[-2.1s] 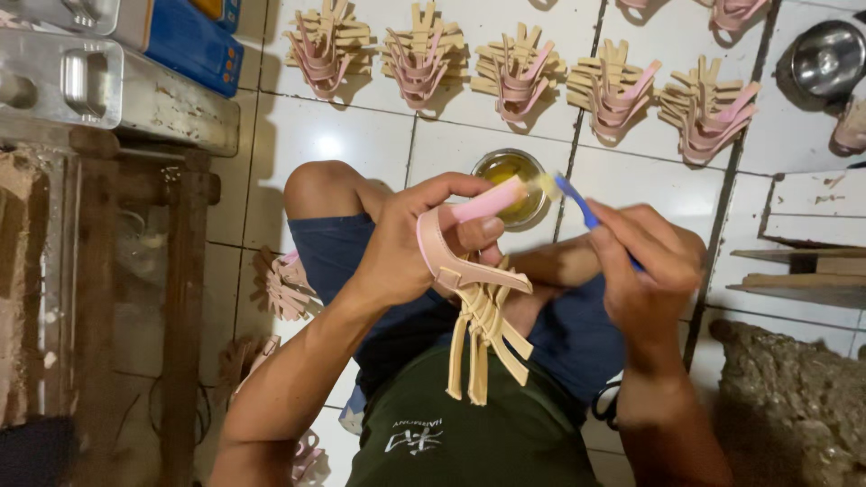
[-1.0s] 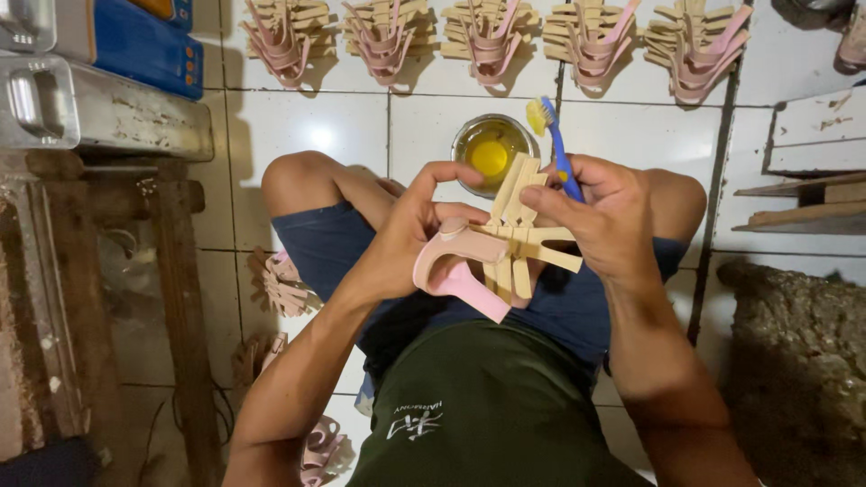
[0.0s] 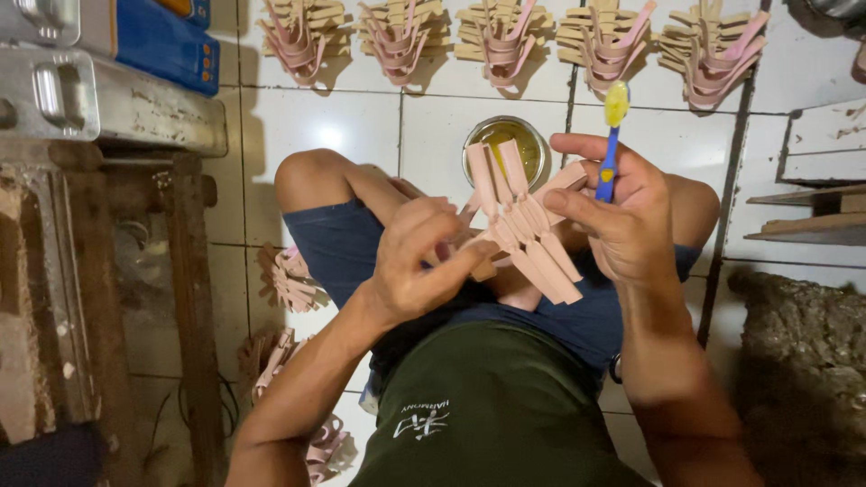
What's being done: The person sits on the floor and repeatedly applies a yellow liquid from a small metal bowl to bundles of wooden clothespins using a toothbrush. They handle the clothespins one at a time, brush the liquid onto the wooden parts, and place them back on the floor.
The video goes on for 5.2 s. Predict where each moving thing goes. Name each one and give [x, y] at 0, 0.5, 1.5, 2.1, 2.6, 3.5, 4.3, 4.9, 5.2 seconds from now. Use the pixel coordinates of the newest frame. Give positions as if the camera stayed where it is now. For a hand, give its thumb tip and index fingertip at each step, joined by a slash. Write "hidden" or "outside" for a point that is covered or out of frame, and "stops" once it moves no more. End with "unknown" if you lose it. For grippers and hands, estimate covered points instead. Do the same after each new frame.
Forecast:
blue toothbrush: [610, 149] [594, 144] [584, 133] [560, 137] [570, 106] [589, 83] [581, 100] [607, 135] [699, 97]
pink and tan strap bundle (sandal upper): [514, 227] [496, 209] [483, 200] [490, 231] [487, 194] [485, 181] [455, 175] [435, 194] [487, 186]
left hand: [485, 247]/[488, 234] [475, 217]/[475, 176] [469, 205]/[464, 177] [491, 235]/[497, 218] [491, 200]/[490, 167] [462, 199]/[458, 154] [397, 168]/[378, 137] [390, 165]/[402, 136] [466, 202]/[466, 155]
right hand: [554, 200]/[559, 144] [539, 190]/[541, 171] [528, 175]/[530, 170] [523, 190]/[525, 178] [522, 165]/[524, 147] [532, 144]/[535, 138] [599, 99]/[560, 98] [621, 149]/[625, 153] [669, 141]/[654, 129]

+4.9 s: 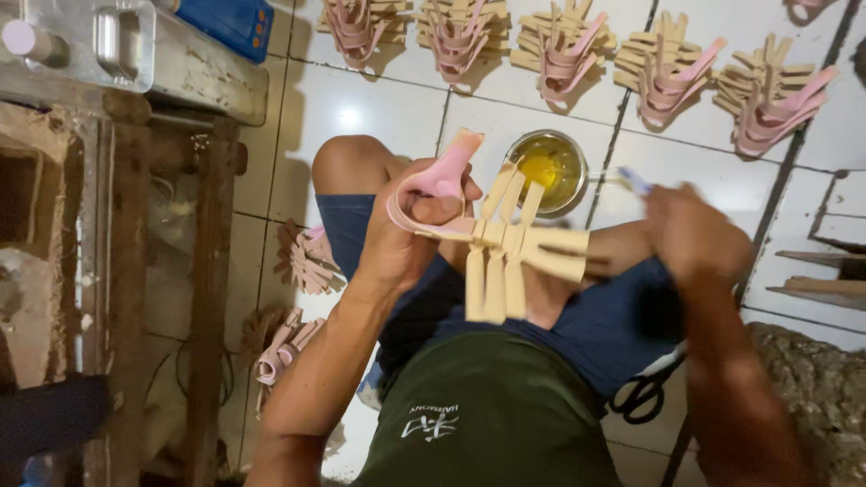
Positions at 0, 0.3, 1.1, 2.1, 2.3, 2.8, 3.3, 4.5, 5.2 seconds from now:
blue toothbrush: [639, 185] [733, 177] [646, 209] [654, 194] [622, 196] [663, 190] [679, 192] [661, 175] [708, 154]
pink and tan strap bundle (sandal upper): [484, 230] [538, 235] [525, 274] [527, 255] [531, 258] [529, 236] [544, 227] [519, 248] [501, 237]
left hand: [451, 200]/[462, 171] [516, 247]/[522, 204] [499, 308]/[565, 242] [519, 287]/[572, 222] [524, 279]/[575, 224] [512, 281]/[561, 205] [548, 237]/[576, 197] [529, 243]/[550, 192] [511, 220]/[543, 180]
right hand: [649, 201]/[652, 205] [700, 212]/[687, 196] [658, 228]/[653, 190] [683, 215]/[688, 188] [665, 223]/[657, 196] [690, 215]/[695, 195] [625, 212]/[630, 199] [682, 194]/[677, 172] [725, 200]/[726, 166]

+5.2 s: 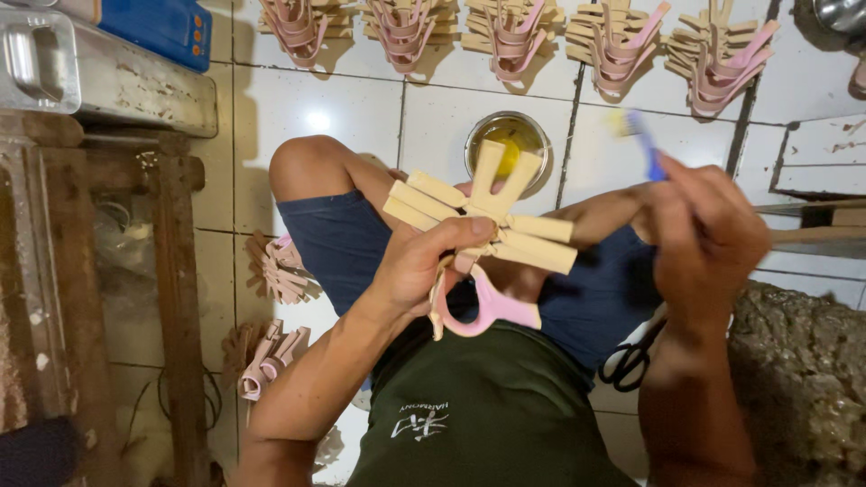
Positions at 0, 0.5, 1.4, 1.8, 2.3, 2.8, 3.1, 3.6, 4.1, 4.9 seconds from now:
blue toothbrush: [645, 146] [581, 197] [588, 198] [602, 192] [581, 197] [586, 214] [573, 191] [506, 152] [711, 128] [575, 198]
pink and tan strap bundle (sandal upper): [476, 237] [471, 220] [463, 212] [455, 209] [454, 212] [455, 208] [453, 203] [399, 198] [310, 141] [417, 142]
left hand: [483, 220]/[508, 180] [469, 199]/[478, 156] [470, 198]/[487, 156] [470, 202]/[479, 150] [465, 213]/[488, 158] [469, 202]/[481, 145] [464, 194]/[467, 130] [431, 215]/[438, 190] [392, 154]/[378, 136] [504, 185]/[476, 173]
right hand: [664, 184]/[661, 156] [603, 222]/[600, 201] [609, 226]/[611, 202] [623, 219]/[621, 193] [602, 217]/[602, 197] [610, 243]/[611, 218] [594, 219]/[599, 197] [516, 156]/[512, 150] [719, 154]/[718, 139] [600, 213]/[602, 187]

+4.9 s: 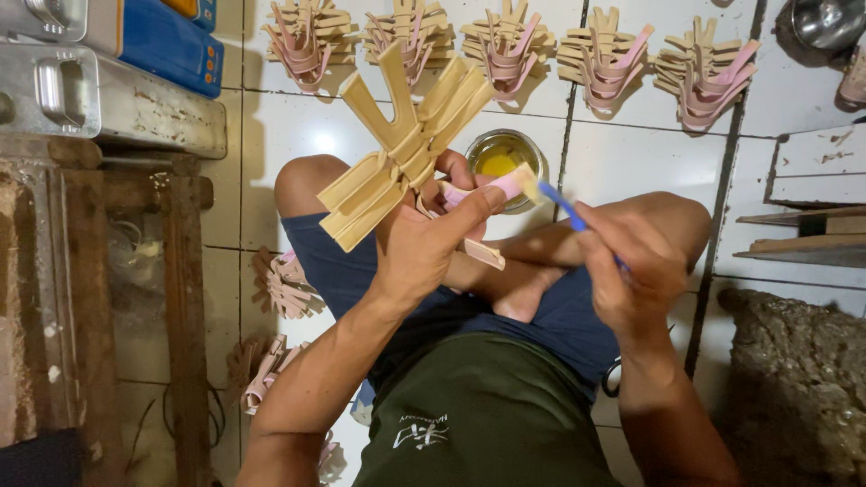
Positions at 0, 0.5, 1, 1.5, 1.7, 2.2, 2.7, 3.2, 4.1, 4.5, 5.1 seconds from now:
blue toothbrush: [566, 208] [678, 151] [497, 202] outside outside outside [536, 155] [561, 197] [392, 258] [457, 212] [528, 218]
pink and tan strap bundle (sandal upper): [417, 160] [419, 151] [475, 161] outside outside outside stops
pink and tan strap bundle (sandal upper): [291, 284] [291, 284] [291, 284] [291, 284] [291, 284] [291, 284] [291, 284] [340, 267] [357, 244] [468, 254] [470, 202]
left hand: [494, 195]/[467, 185] [466, 166]/[462, 158] [458, 144]/[475, 134] [475, 206]/[478, 188] [480, 192]/[476, 183] [489, 192]/[481, 185] [412, 183]/[408, 170] [283, 283]/[279, 274] [366, 279]/[347, 265] [427, 267]/[435, 254] [449, 235]/[453, 215]
right hand: [590, 223]/[590, 197] [639, 189]/[638, 172] [496, 207]/[498, 185] outside outside outside [520, 153]/[519, 140] [535, 194]/[527, 189] [380, 280]/[378, 261] [464, 248]/[451, 240] [497, 233]/[497, 205]

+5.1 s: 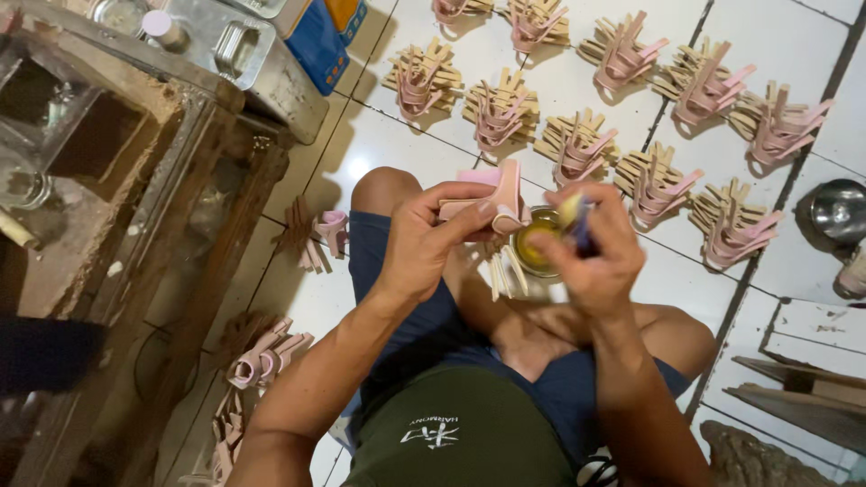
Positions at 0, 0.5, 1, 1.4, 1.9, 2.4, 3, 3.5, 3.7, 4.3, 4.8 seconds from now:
blue toothbrush: [579, 223] [509, 220] [566, 216] [570, 208] [580, 228] [568, 242] [714, 265] [672, 249] [671, 249] [659, 250] [686, 248]
pink and tan strap bundle (sandal upper): [494, 223] [499, 231] [515, 243] [515, 226] [517, 255] [489, 288] [525, 236] [541, 249] [540, 248] [551, 270] [525, 282]
left hand: [484, 210]/[494, 193] [486, 211]/[496, 213] [500, 202]/[517, 194] [507, 218]/[522, 200] [521, 259]/[527, 225] [519, 270]/[521, 210] [499, 221]/[503, 193] [516, 244]/[530, 220] [516, 249]/[535, 246] [527, 277]/[548, 254] [530, 283]/[540, 266]
right hand: [536, 233]/[550, 196] [495, 240]/[506, 223] [528, 239]/[548, 208] [527, 226]/[562, 190] [541, 252]/[583, 200] [558, 261]/[555, 243] [646, 245]/[655, 228] [608, 249]/[610, 246] [611, 248]/[614, 247] [618, 263]/[599, 257] [610, 256]/[617, 237]

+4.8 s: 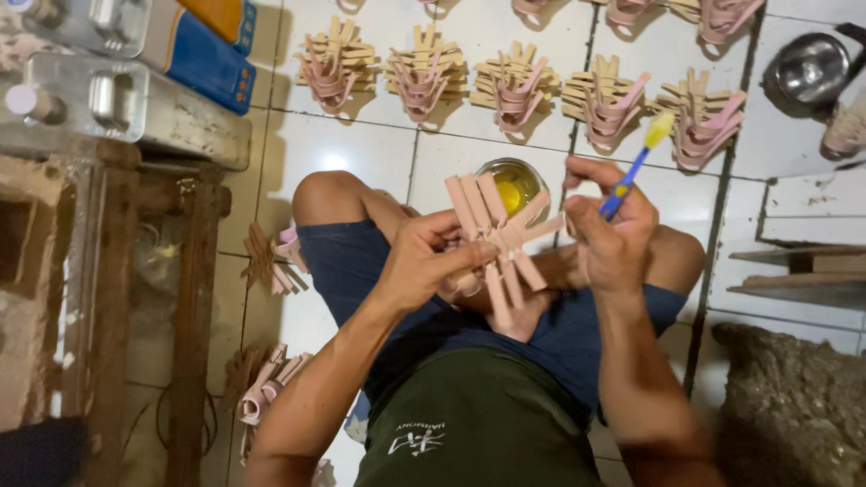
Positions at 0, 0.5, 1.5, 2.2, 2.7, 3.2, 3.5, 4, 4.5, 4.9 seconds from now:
blue toothbrush: [635, 169] [569, 192] [544, 217] [569, 208] [571, 199] [577, 191] [570, 192] [588, 180] [468, 223] [387, 167]
pink and tan strap bundle (sandal upper): [498, 243] [500, 263] [502, 285] [490, 238] [502, 240] [506, 239] [506, 241] [476, 228] [429, 304] [342, 259]
left hand: [487, 252]/[494, 230] [494, 267]/[501, 253] [497, 287]/[506, 275] [485, 248]/[488, 238] [479, 244]/[490, 232] [503, 246]/[490, 230] [509, 249]/[512, 233] [470, 233]/[474, 207] [413, 271]/[436, 227] [310, 301]/[302, 268]
right hand: [560, 200]/[562, 176] [523, 220]/[526, 218] [526, 249]/[527, 237] [526, 235]/[525, 235] [531, 228]/[530, 227] [536, 223]/[538, 225] [535, 222]/[536, 225] [540, 224]/[534, 204] [441, 274]/[429, 247] [362, 218]/[364, 204]

